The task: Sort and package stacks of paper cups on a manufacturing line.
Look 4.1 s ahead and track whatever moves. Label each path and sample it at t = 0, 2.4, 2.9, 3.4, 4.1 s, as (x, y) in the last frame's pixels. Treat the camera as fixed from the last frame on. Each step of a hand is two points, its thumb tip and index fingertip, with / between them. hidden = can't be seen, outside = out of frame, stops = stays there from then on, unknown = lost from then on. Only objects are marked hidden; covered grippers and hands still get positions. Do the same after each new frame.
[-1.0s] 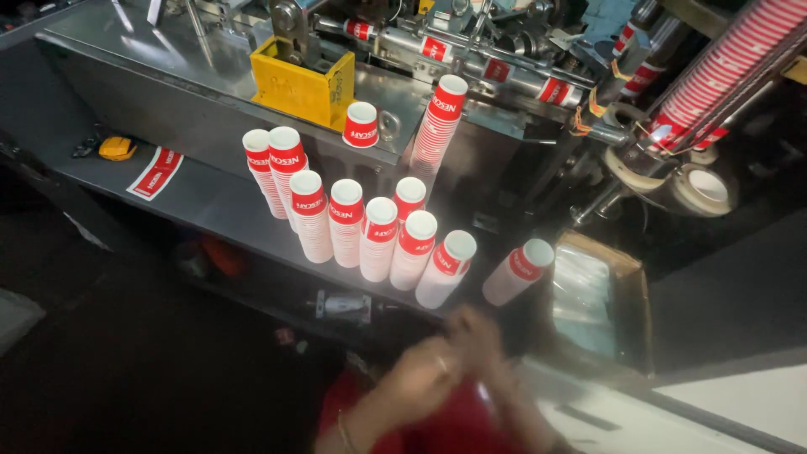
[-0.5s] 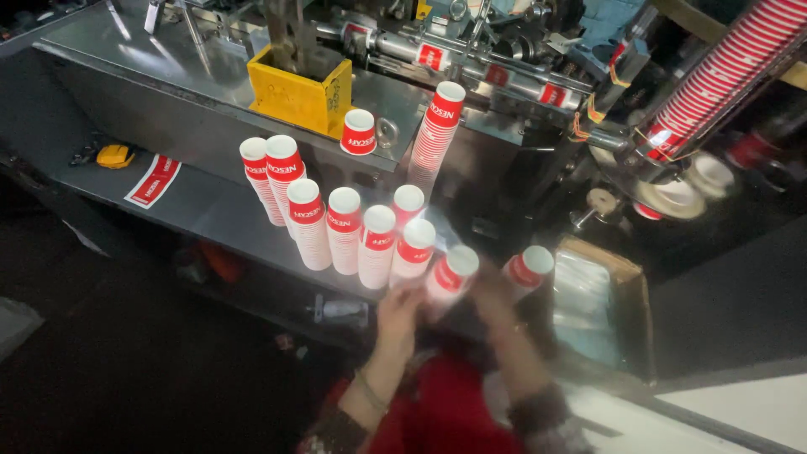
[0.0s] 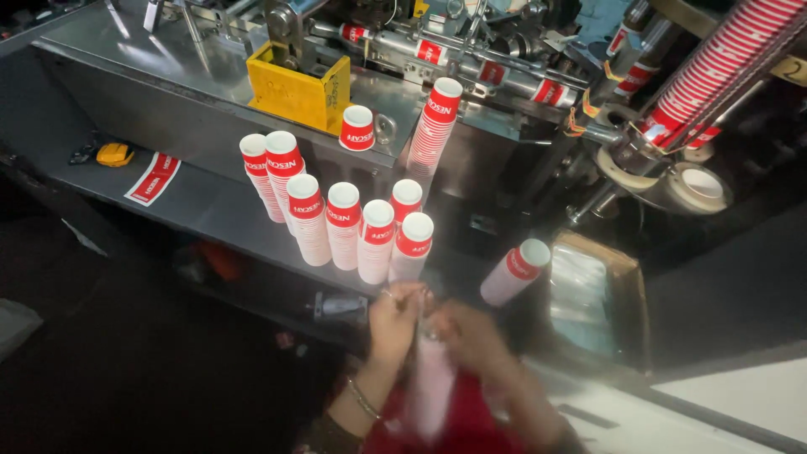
clear plastic sleeve: hidden hidden hidden (580, 301) (484, 349)
right hand: (436, 327)/(431, 321) (559, 316)/(566, 310) (563, 316)/(570, 310) (596, 317)/(601, 319) (501, 356)/(504, 347)

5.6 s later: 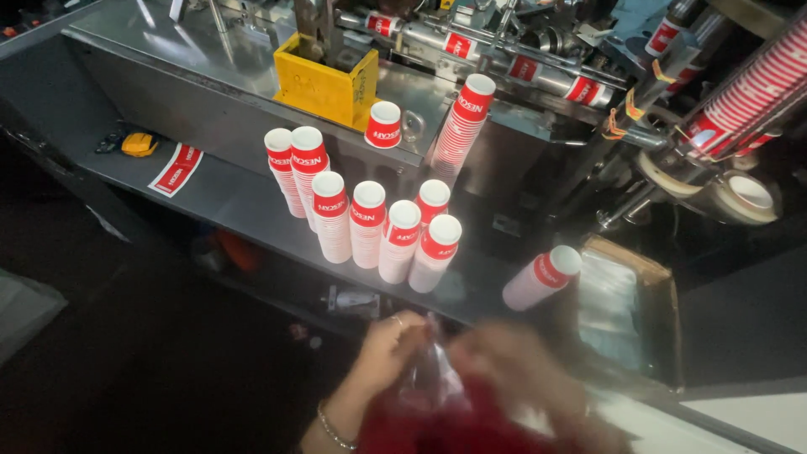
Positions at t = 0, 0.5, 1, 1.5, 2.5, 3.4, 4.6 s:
stack of red paper cups: (430, 207) (432, 206) (478, 253) (468, 272) (468, 272) (465, 283) (452, 341)
clear plastic sleeve: (432, 372) (450, 386) (441, 387) (467, 391) (515, 364) (493, 285) (465, 332)
left hand: (425, 332)/(430, 330) (434, 355)/(433, 358) (438, 384)/(444, 369) (452, 390)/(471, 379) (482, 345)/(485, 342) (436, 309)/(437, 306) (431, 327)/(437, 325)
right hand: (460, 357)/(463, 348) (438, 212)/(434, 189) (479, 247)/(492, 224) (492, 334)/(485, 310) (498, 301)/(496, 298) (498, 301)/(502, 281) (477, 302)/(480, 287)

